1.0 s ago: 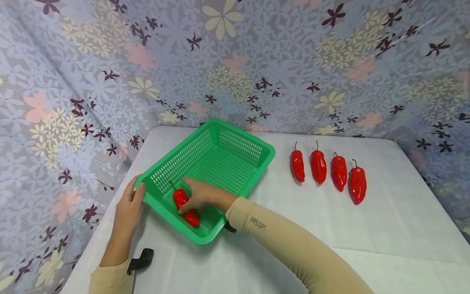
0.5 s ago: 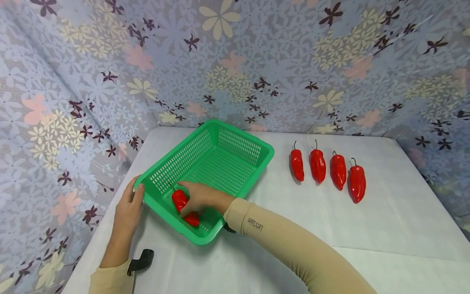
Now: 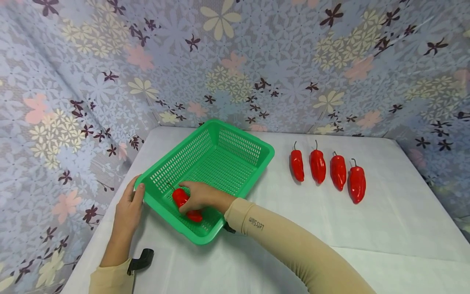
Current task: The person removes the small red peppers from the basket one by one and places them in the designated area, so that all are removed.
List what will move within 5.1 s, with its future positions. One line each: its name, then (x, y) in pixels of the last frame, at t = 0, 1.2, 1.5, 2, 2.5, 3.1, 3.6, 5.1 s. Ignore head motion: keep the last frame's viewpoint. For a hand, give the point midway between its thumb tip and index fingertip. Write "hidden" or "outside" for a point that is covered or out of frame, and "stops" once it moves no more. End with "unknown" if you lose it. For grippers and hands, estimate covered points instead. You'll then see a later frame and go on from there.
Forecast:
small red pepper: (186, 206) (192, 187) (195, 180) (213, 161) (238, 147) (284, 142) (321, 146) (386, 183)
right hand: (187, 197) (193, 180) (198, 171) (215, 153) (241, 138) (287, 132) (326, 135) (393, 175)

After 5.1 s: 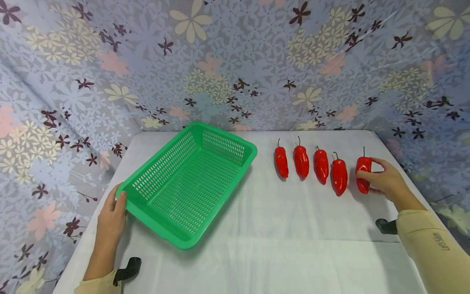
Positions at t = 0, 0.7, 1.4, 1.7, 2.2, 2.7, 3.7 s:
right hand: (371, 166) (367, 173) (373, 167) (377, 161) (368, 145) (349, 136) (295, 134)

